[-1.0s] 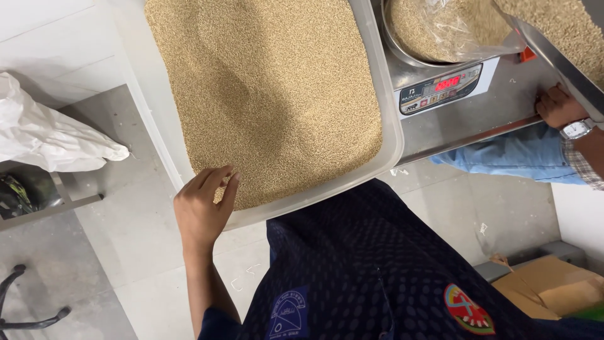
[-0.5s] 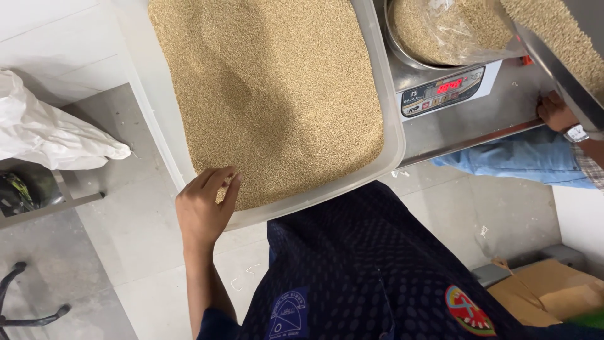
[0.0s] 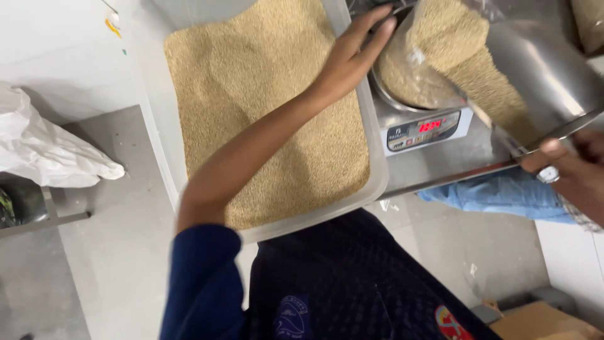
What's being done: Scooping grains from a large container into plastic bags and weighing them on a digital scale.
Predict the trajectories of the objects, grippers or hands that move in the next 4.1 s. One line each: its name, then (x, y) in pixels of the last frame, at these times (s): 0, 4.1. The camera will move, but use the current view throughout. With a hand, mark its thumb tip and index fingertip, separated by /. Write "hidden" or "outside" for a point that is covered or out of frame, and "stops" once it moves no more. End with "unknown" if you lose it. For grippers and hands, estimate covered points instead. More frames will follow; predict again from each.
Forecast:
left hand: (386, 33)/(389, 13) (277, 111)/(273, 108)

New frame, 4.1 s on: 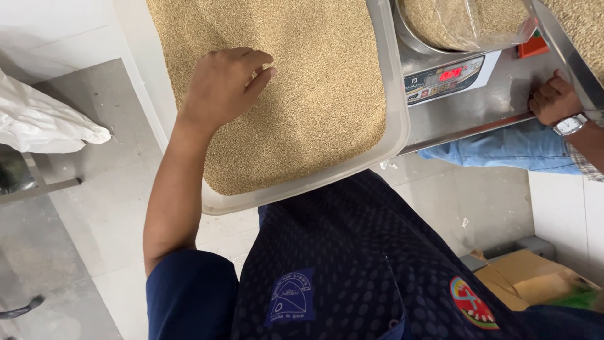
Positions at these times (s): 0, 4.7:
left hand: (271, 69)/(267, 65) (238, 35)/(243, 28)

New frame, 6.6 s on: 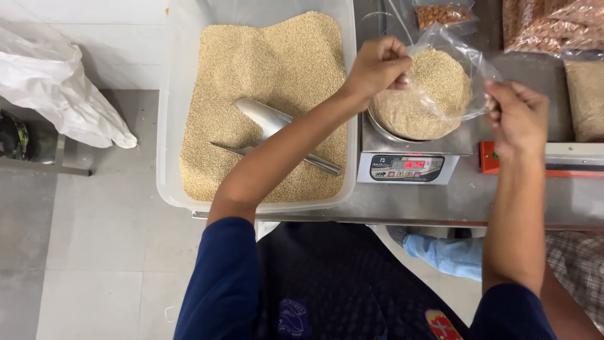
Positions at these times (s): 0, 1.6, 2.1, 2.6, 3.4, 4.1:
plastic bag filled with grain: (429, 90) (369, 112) (369, 112) hidden hidden hidden
empty clear plastic bag: hidden hidden hidden hidden (286, 211) (194, 239)
left hand: (410, 63)/(404, 64) (180, 231)/(178, 223) (156, 189)/(154, 181) (147, 189)/(183, 162) (191, 222)/(185, 184) (159, 260)/(188, 236)

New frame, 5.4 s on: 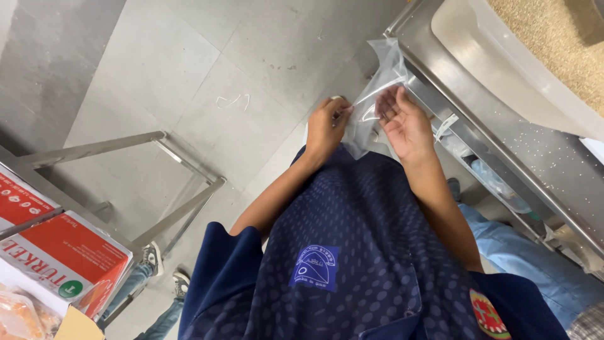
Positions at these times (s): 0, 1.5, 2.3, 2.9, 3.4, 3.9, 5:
empty clear plastic bag: (376, 94) (376, 94) (368, 109) (374, 115) (396, 113) (389, 99) (384, 99)
left hand: (351, 109)/(348, 106) (335, 82)/(340, 92) (328, 67)/(327, 79) (330, 66)/(347, 59) (334, 105)/(333, 116) (330, 83)/(331, 47) (342, 89)/(355, 69)
right hand: (401, 91)/(393, 91) (413, 116)/(405, 122) (412, 137)/(410, 144) (418, 168)/(410, 159) (459, 142)/(465, 120) (443, 115)/(438, 105) (348, 104)/(354, 90)

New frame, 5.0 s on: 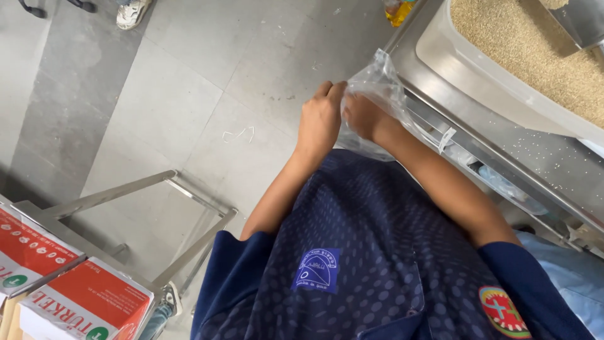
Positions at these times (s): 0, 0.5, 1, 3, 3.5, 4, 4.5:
empty clear plastic bag: (376, 104) (364, 103) (376, 127) outside outside outside outside
left hand: (332, 101)/(341, 82) (323, 95)/(333, 80) (365, 105)/(359, 96) outside outside outside outside
right hand: (344, 113)/(349, 99) (352, 137)/(352, 101) (375, 161)/(367, 110) outside outside outside outside

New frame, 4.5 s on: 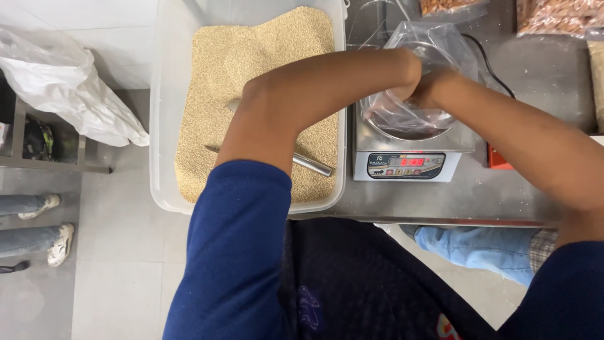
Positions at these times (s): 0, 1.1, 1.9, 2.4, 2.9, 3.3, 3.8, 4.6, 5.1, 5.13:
metal scoop: (300, 159) (300, 159) (300, 159) (300, 159) (300, 159) (267, 137) (287, 131) (292, 114) (278, 105) (279, 105)
empty clear plastic bag: (420, 80) (423, 100) (425, 89) (435, 97) (421, 97) stops
left hand: (399, 93)/(404, 89) (391, 108)/(411, 89) (375, 108)/(390, 90) (364, 98)/(385, 94) (200, 179)/(203, 167) (237, 208)/(226, 207) (243, 213)/(231, 211) (241, 210)/(219, 213) (231, 209)/(210, 212) (231, 210)/(210, 213)
right hand: (427, 113)/(416, 110) (421, 124)/(410, 115) (410, 114)/(405, 80) (399, 118)/(407, 93) (298, 164)/(326, 156) (284, 146)/(322, 170) (317, 137)/(338, 159) (314, 128)/(320, 149) (310, 142)/(310, 156) (312, 142)/(311, 155)

